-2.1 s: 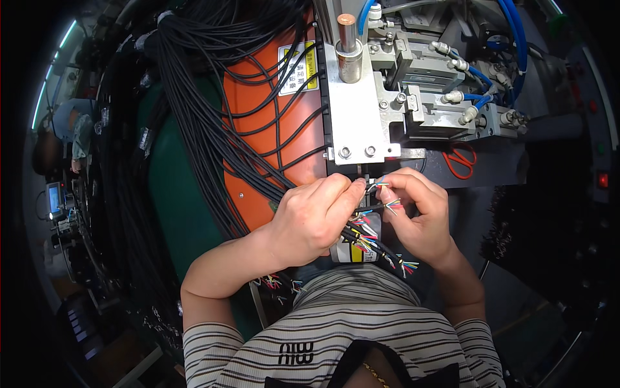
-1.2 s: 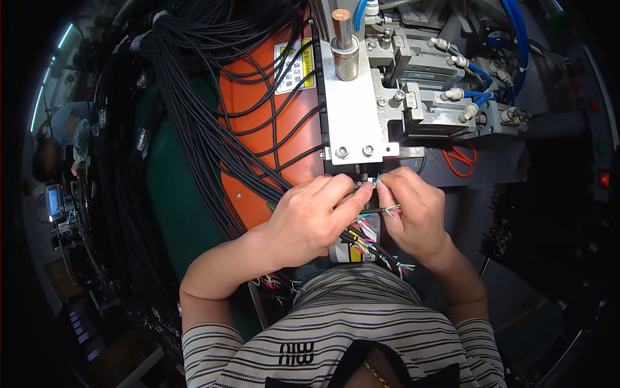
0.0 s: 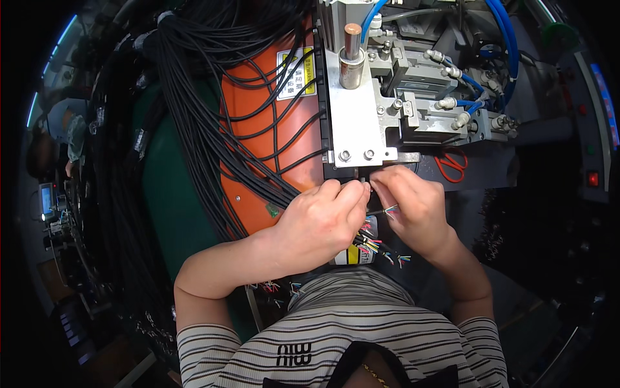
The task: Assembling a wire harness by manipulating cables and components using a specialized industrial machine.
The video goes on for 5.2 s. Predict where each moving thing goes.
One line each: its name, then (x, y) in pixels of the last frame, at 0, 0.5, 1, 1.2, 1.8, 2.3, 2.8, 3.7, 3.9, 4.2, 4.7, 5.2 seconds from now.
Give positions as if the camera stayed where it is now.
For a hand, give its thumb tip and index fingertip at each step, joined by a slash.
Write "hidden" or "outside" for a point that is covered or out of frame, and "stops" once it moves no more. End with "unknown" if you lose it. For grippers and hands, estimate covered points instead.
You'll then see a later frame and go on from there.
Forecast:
bundle of black cables with colored wire ends: (237, 159) (216, 154) (212, 139) (212, 139) (208, 130) (224, 144) (232, 158) (235, 161) (238, 160) (236, 161) (214, 142) (219, 141)
left hand: (345, 214)/(366, 184) (302, 218)/(321, 191) (305, 211)/(321, 191) (304, 211)/(319, 193) (327, 238)/(330, 217) (339, 233)/(344, 193) (351, 226)/(354, 195) (344, 214)/(360, 186) (344, 217)/(360, 187) (347, 217)/(369, 191) (308, 210)/(331, 184) (331, 226)/(335, 202)
right hand: (381, 185)/(379, 177) (416, 186)/(420, 178) unknown

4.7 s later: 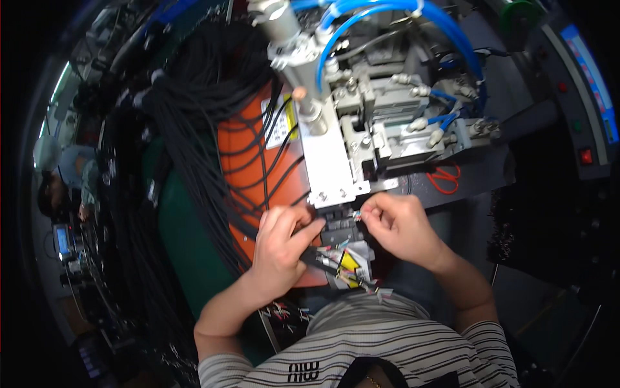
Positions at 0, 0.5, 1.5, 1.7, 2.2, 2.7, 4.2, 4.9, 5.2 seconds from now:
bundle of black cables with colored wire ends: (215, 194) (218, 194) (231, 201) stops
left hand: (306, 244)/(321, 219) (327, 256)/(326, 235) (347, 252)/(345, 226) (344, 252)/(343, 229) (341, 253)/(345, 219) (338, 250)/(356, 217) (338, 245)/(347, 224) (348, 239)/(349, 229) (347, 238)/(347, 231)
right hand: (366, 213)/(367, 213) (349, 244)/(340, 223) (364, 227)/(349, 222) (363, 227)/(347, 221) (369, 220)/(370, 218) (367, 219)/(369, 215) (366, 224)/(356, 215) (372, 215)/(357, 221) (380, 214)/(358, 219)

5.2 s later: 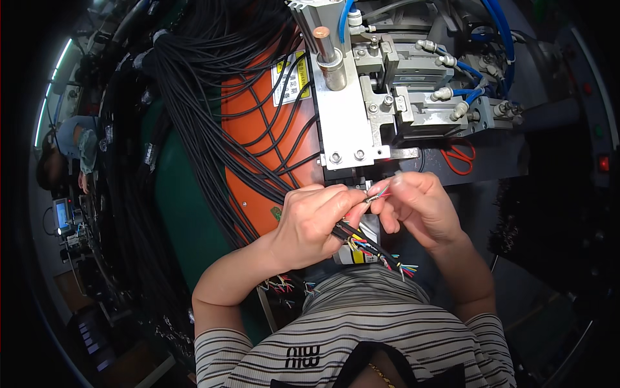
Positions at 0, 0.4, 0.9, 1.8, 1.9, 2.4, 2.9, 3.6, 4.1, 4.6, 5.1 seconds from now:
bundle of black cables with colored wire ends: (232, 163) (231, 159) (220, 133) (236, 169) (237, 169) (237, 168) (236, 168) (206, 150) (205, 134) (212, 151) (230, 163)
left hand: (358, 206)/(360, 198) (359, 214)/(362, 195) (343, 208)/(347, 208) (354, 214)/(360, 203) (348, 211)/(358, 187) (347, 213)/(362, 184) (352, 215)/(374, 185) (318, 211)/(326, 187) (328, 210)/(322, 173) (328, 232)/(335, 205) (356, 205)/(356, 193)
right hand: (398, 182)/(373, 186) (395, 187)/(371, 185) (366, 203)/(350, 197) (382, 194)/(384, 193) (383, 190)/(386, 191) (382, 187)/(384, 184) (383, 185)/(382, 180) (373, 188)/(381, 180) (332, 225)/(323, 208) (362, 206)/(355, 196) (376, 203)/(369, 189)

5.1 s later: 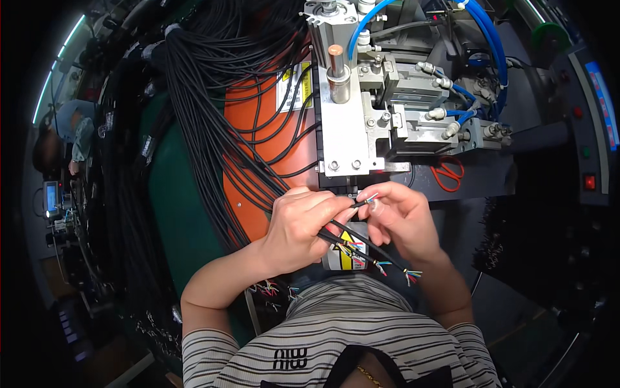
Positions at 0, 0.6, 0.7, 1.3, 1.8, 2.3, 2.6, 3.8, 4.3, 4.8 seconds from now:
bundle of black cables with colored wire ends: (231, 163) (231, 164) (232, 164) (234, 168) (234, 166) (232, 164) (234, 165) (214, 151) (218, 165) (222, 166)
left hand: (347, 213)/(348, 202) (352, 225)/(354, 211) (354, 227)/(351, 215) (339, 218)/(354, 192) (339, 218)/(353, 189) (343, 218)/(358, 195) (339, 223)/(361, 196) (322, 233)/(334, 212) (339, 219)/(345, 202) (347, 216)/(349, 202)
right hand: (366, 213)/(361, 199) (375, 206)/(361, 209) (372, 209)/(361, 208) (373, 202)/(376, 202) (373, 199)/(373, 197) (376, 197)/(374, 191) (372, 197)/(370, 189) (356, 215)/(352, 206) (375, 200)/(364, 194) (381, 200)/(363, 194)

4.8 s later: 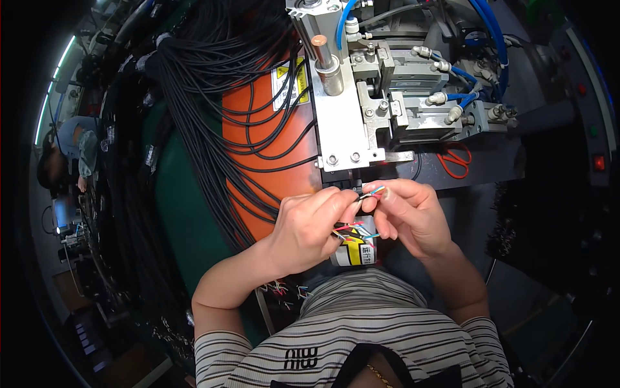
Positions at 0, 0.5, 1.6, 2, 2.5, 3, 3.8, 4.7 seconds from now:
left hand: (352, 211)/(353, 196) (350, 224)/(356, 202) (343, 224)/(361, 191) (342, 226)/(366, 190) (327, 213)/(343, 186) (327, 210)/(333, 187) (346, 232)/(360, 205) (356, 212)/(355, 206)
right hand: (385, 192)/(366, 187) (378, 196)/(380, 195) (376, 193)/(375, 188) (372, 194)/(375, 188) (376, 189)/(374, 182) (363, 224)/(349, 204) (379, 201)/(368, 204) (379, 200)/(360, 197)

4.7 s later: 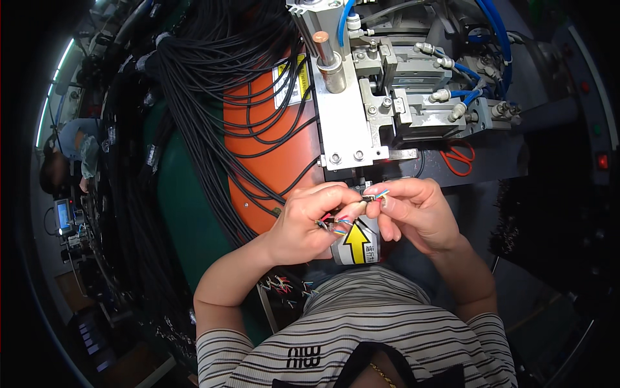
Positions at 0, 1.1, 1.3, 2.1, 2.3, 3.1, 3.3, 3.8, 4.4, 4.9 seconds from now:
bundle of black cables with colored wire ends: (223, 168) (223, 168) (223, 168) (219, 166) (211, 154) (214, 162) (216, 164) stops
left hand: (359, 211)/(358, 205) (328, 220)/(354, 187) (334, 218)/(358, 184) (342, 211)/(362, 183) (311, 211)/(336, 187) (350, 204)/(352, 191) (346, 201)/(349, 195) (354, 215)/(361, 207) (356, 209)/(353, 206) (356, 221)/(355, 217)
right hand: (383, 199)/(364, 195) (380, 191)/(382, 189) (380, 189)/(382, 186) (378, 180)/(380, 178) (378, 183)/(379, 182) (372, 197)/(366, 175) (381, 191)/(368, 174) (372, 217)/(371, 205) (381, 198)/(364, 182) (372, 199)/(369, 193)

